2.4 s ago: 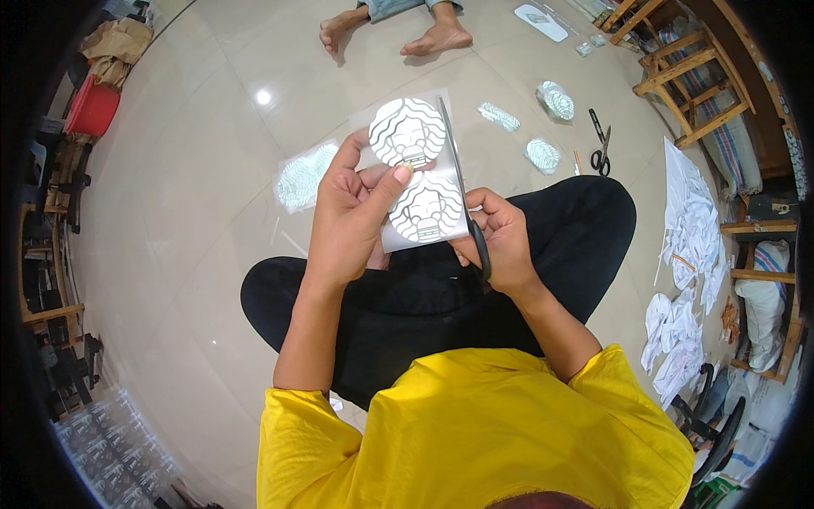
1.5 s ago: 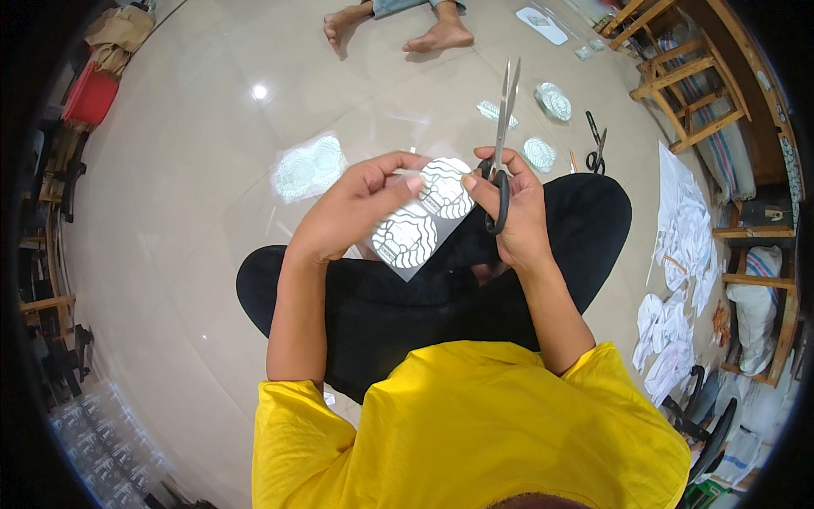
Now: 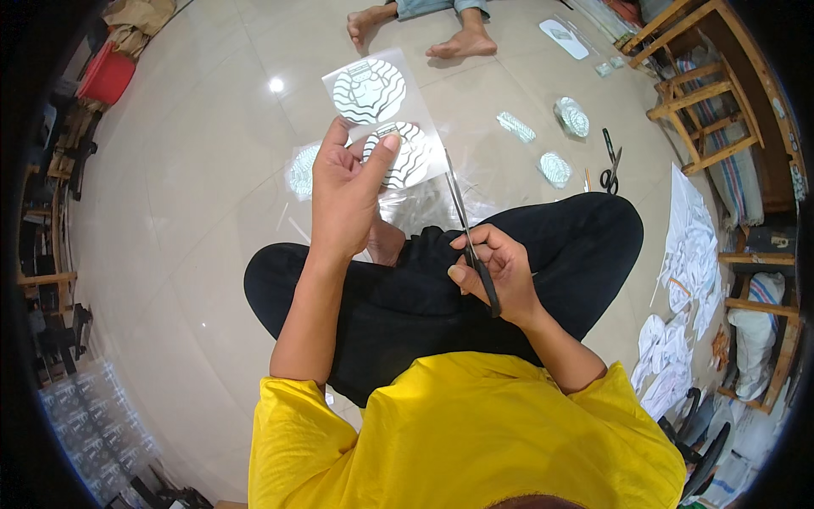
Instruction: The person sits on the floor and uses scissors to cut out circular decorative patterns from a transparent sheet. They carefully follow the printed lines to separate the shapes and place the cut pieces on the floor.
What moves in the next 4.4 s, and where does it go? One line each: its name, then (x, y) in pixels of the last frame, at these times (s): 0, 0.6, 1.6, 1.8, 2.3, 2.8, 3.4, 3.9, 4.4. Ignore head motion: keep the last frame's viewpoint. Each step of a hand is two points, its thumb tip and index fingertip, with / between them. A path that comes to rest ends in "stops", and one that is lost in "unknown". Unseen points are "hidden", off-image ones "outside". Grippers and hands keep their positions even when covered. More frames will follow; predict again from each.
black-handled steel scissors: (469, 242) (468, 240) (468, 237) (468, 234) (466, 241) (469, 232) (468, 224) (475, 213) (482, 210)
clear sheet with two round wavy patterns: (383, 122) (396, 126) (399, 130) (402, 131) (399, 142) (412, 153) (420, 163) (433, 176) (438, 187)
left hand: (396, 136)/(382, 104) (408, 143)/(393, 109) (414, 149)/(397, 111) (416, 151)/(397, 108) (387, 134)/(383, 114) (403, 144)/(400, 123) (412, 152)/(407, 127) (425, 167)/(422, 145) (432, 178)/(432, 151)
right hand: (450, 273)/(459, 247) (448, 270)/(455, 247) (448, 266)/(456, 244) (448, 261)/(456, 241) (447, 268)/(456, 249) (448, 261)/(457, 241) (449, 249)/(457, 232) (456, 238)/(462, 217) (460, 229)/(466, 210)

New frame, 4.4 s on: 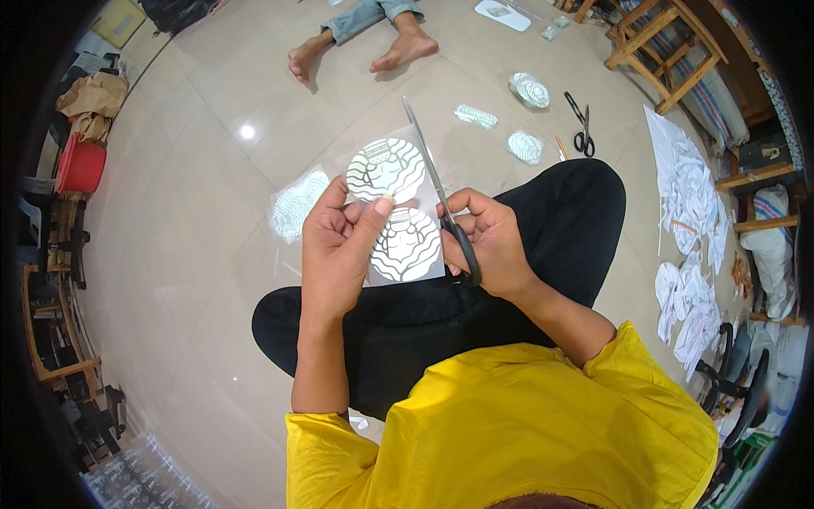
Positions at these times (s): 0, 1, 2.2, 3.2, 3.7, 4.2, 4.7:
black-handled steel scissors: (448, 214) (460, 179) (432, 241) (436, 237) (460, 177) (466, 214) (423, 255)
clear sheet with two round wavy patterns: (396, 206) (347, 195) (319, 199) (331, 201) (353, 197) (345, 161) (352, 164)
left hand: (386, 200)/(383, 173) (370, 182)/(390, 165) (338, 181)/(355, 162) (354, 184)/(368, 168) (373, 184)/(382, 157) (312, 177)/(339, 143) (315, 178)/(339, 139)
right hand: (431, 239)/(433, 218) (425, 212)/(440, 175) (421, 276)/(421, 251) (421, 267)/(426, 248) (428, 200)/(436, 170) (439, 244)/(448, 213) (414, 295)/(415, 266)

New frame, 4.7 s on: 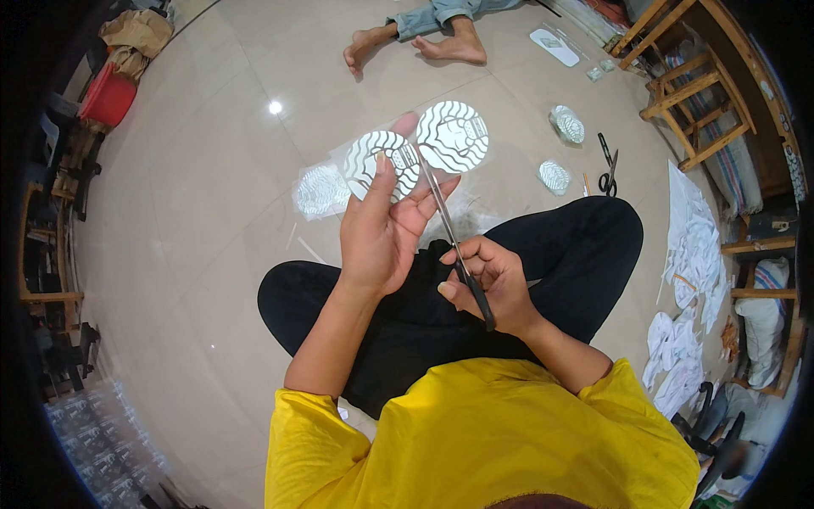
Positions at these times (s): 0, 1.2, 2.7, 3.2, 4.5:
black-handled steel scissors: (458, 255) (462, 252) (526, 206) (524, 193) (534, 184)
clear sheet with two round wavy patterns: (417, 151) (430, 158) (450, 177) (490, 197) (558, 175)
left hand: (381, 155)/(407, 125) (392, 161)/(414, 130) (416, 171)/(433, 145) (475, 214)/(473, 194) (547, 170)/(539, 167)
right hand: (441, 291)/(448, 264) (447, 287)/(454, 266) (488, 216)/(512, 188) (497, 214)/(511, 183) (519, 201)/(535, 187)

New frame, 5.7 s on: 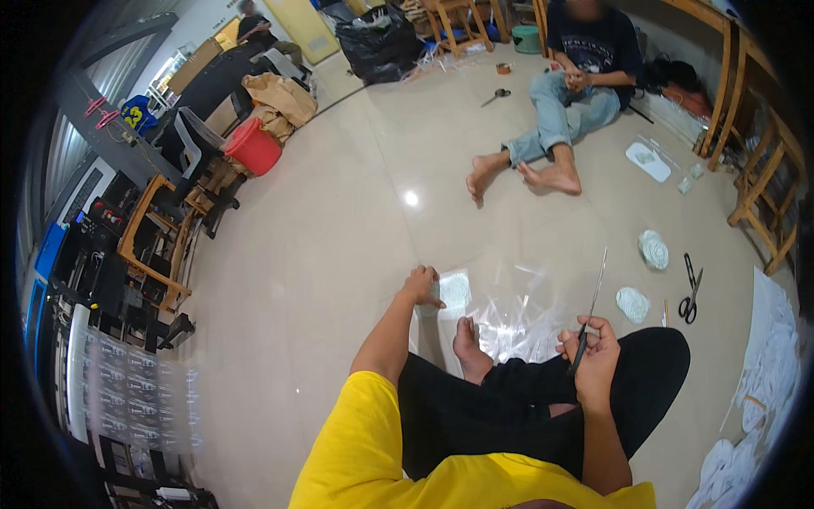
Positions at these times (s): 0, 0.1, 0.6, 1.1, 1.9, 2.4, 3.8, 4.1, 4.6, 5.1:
black-handled steel scissors: (584, 331) (583, 328) (579, 329) (578, 328) (570, 300) (540, 315) (516, 372) stops
clear sheet with two round wavy patterns: (452, 293) (452, 293) (445, 293) (443, 295) (509, 309) (464, 317) (438, 306) (438, 307) (438, 307) (445, 311)
left hand: (441, 308)/(435, 278) (441, 306)/(433, 279) (436, 297)/(430, 284) (430, 280)/(425, 277) (490, 309)/(489, 300) (474, 307)/(482, 294) (450, 299)/(453, 284) (450, 299)/(452, 284) (449, 300)/(451, 286) (457, 304)/(461, 293)
right hand: (565, 336)/(579, 321) (564, 336)/(576, 321) (561, 334)/(574, 322) (560, 334)/(573, 322) (543, 311)/(559, 289) (517, 327)/(529, 307) (498, 395)/(507, 377) (502, 396)/(508, 378) (503, 394)/(510, 381) (500, 387)/(510, 373)

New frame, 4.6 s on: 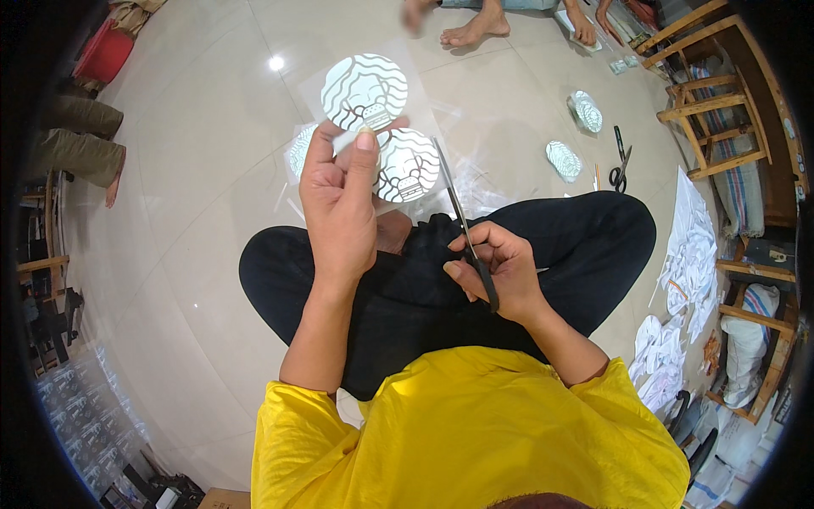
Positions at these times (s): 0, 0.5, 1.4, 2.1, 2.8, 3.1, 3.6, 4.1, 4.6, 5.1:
black-handled steel scissors: (467, 238) (471, 230) (479, 215) (488, 197) (518, 144) (558, 139) (525, 168) (482, 231) (478, 246) (474, 246)
clear sheet with two round wavy patterns: (384, 129) (401, 137) (422, 150) (436, 163) (452, 218) (473, 154) (433, 147) (382, 134) (382, 137) (387, 140)
left hand: (368, 133)/(365, 114) (383, 138)/(384, 123) (409, 152)/(407, 127) (424, 165)/(422, 140) (436, 197)/(446, 184) (396, 172)/(452, 134) (418, 153)/(436, 138) (392, 137)/(391, 118) (391, 140)/(388, 117) (397, 143)/(393, 118)
right hand: (450, 268)/(456, 249) (449, 260)/(458, 238) (453, 239)/(463, 219) (461, 218)/(470, 196) (486, 167)/(496, 134) (527, 138)/(537, 128) (485, 180)/(505, 153) (459, 262)/(467, 232) (460, 284)/(466, 257) (457, 283)/(463, 258)

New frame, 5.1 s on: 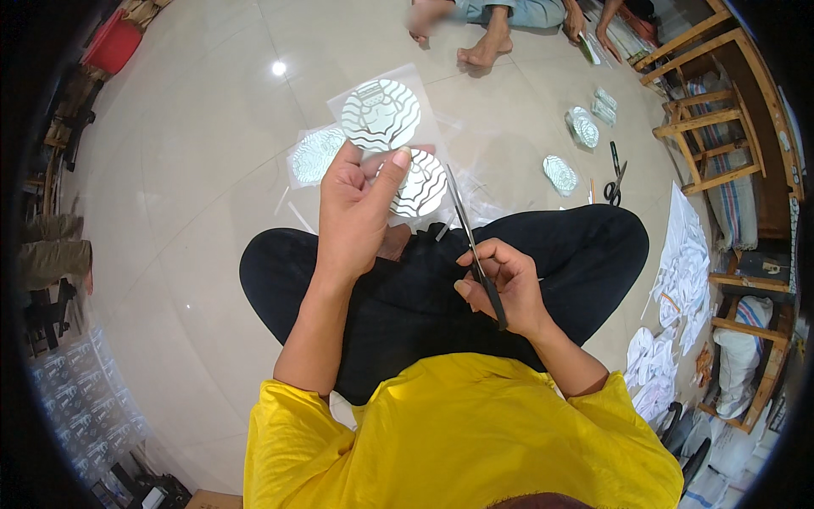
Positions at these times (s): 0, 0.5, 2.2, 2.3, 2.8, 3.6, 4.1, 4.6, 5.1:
black-handled steel scissors: (473, 255) (473, 253) (480, 245) (480, 245) (485, 238) (490, 229) (542, 178) (546, 159) (507, 178)
clear sheet with two round wavy patterns: (396, 149) (394, 148) (422, 177) (423, 178) (435, 190) (444, 201) (443, 220) (448, 168) (379, 162)
left hand: (406, 152)/(402, 128) (404, 151)/(403, 132) (410, 155)/(402, 130) (412, 157)/(403, 132) (427, 165)/(421, 142) (441, 178)/(439, 150) (448, 194)/(451, 178) (466, 205)/(469, 165) (409, 157)/(402, 140)
right hand: (456, 289)/(463, 266) (456, 287)/(464, 267) (461, 275)/(467, 256) (461, 274)/(467, 255) (462, 263)/(470, 245) (470, 250)/(475, 231) (504, 194)/(513, 169) (507, 157)/(527, 145) (470, 187)/(492, 164)

